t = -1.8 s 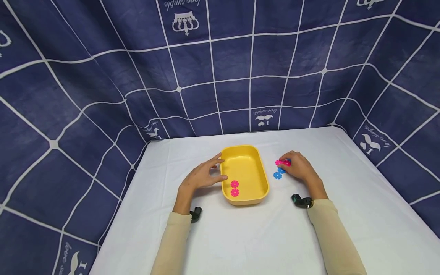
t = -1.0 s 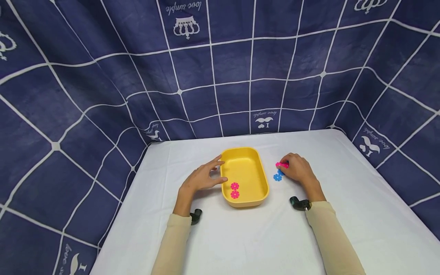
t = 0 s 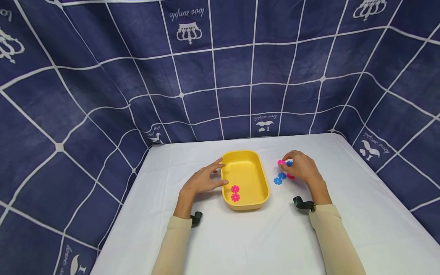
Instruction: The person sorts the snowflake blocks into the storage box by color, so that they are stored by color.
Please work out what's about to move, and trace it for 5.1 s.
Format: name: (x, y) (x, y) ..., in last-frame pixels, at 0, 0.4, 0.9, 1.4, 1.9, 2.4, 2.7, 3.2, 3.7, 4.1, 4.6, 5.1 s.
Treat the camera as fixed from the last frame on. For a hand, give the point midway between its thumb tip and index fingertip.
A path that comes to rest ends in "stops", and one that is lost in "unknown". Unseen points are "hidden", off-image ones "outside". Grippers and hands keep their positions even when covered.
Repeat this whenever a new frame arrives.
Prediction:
pink snowflake block: (281, 163) (282, 160) (282, 158) (281, 159) (275, 160) (265, 160) (256, 161) (244, 163) (236, 164) (235, 165) (231, 166) (230, 169)
right hand: (282, 165) (282, 161) (282, 158) (281, 159) (275, 161) (265, 162) (255, 163) (243, 166) (234, 166) (233, 166) (229, 168) (228, 171)

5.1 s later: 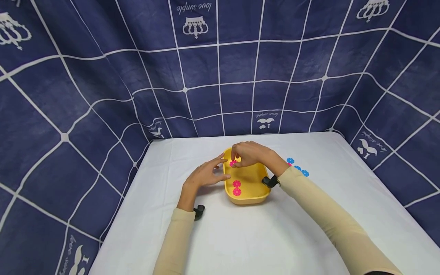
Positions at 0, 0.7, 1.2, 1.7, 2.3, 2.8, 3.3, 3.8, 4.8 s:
pink snowflake block: (233, 163) (234, 172) (237, 177) stops
right hand: (231, 166) (232, 174) (234, 178) (234, 179) (231, 178) (229, 170) (227, 166) (228, 166) (246, 160)

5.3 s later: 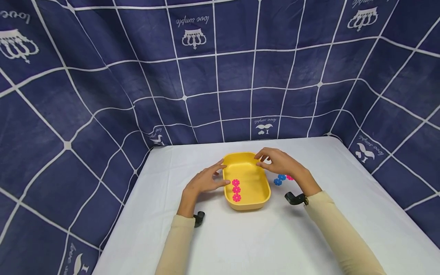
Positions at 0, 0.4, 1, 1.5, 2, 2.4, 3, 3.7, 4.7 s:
right hand: (255, 163) (262, 161) (271, 160) (275, 159) (279, 162) (284, 168) (292, 176) stops

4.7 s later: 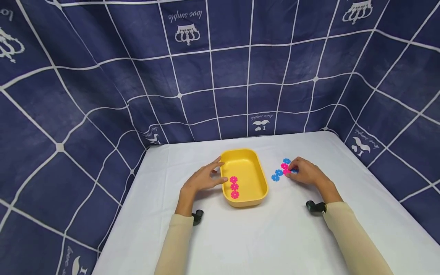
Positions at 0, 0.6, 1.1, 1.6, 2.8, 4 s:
pink snowflake block: (287, 171) (287, 163) (286, 160) (285, 159) (265, 156) (241, 155)
right hand: (289, 174) (288, 167) (288, 163) (287, 162) (266, 158) (242, 158)

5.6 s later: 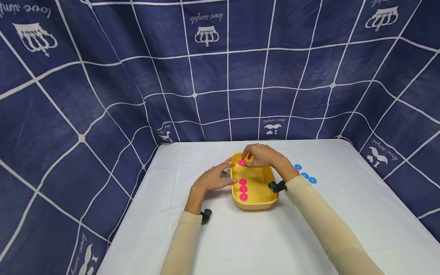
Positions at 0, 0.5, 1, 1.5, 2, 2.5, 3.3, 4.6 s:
pink snowflake block: (242, 162) (241, 165) (240, 171) (242, 175) stops
right hand: (241, 164) (240, 167) (239, 173) (242, 176) (242, 176) (241, 176) (239, 166) (250, 159)

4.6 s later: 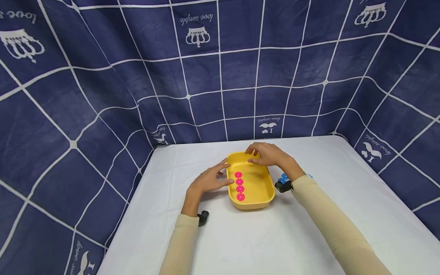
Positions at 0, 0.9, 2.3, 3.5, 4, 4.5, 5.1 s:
right hand: (246, 159) (269, 157) (289, 161) (291, 172) (292, 172) (292, 173) (290, 168)

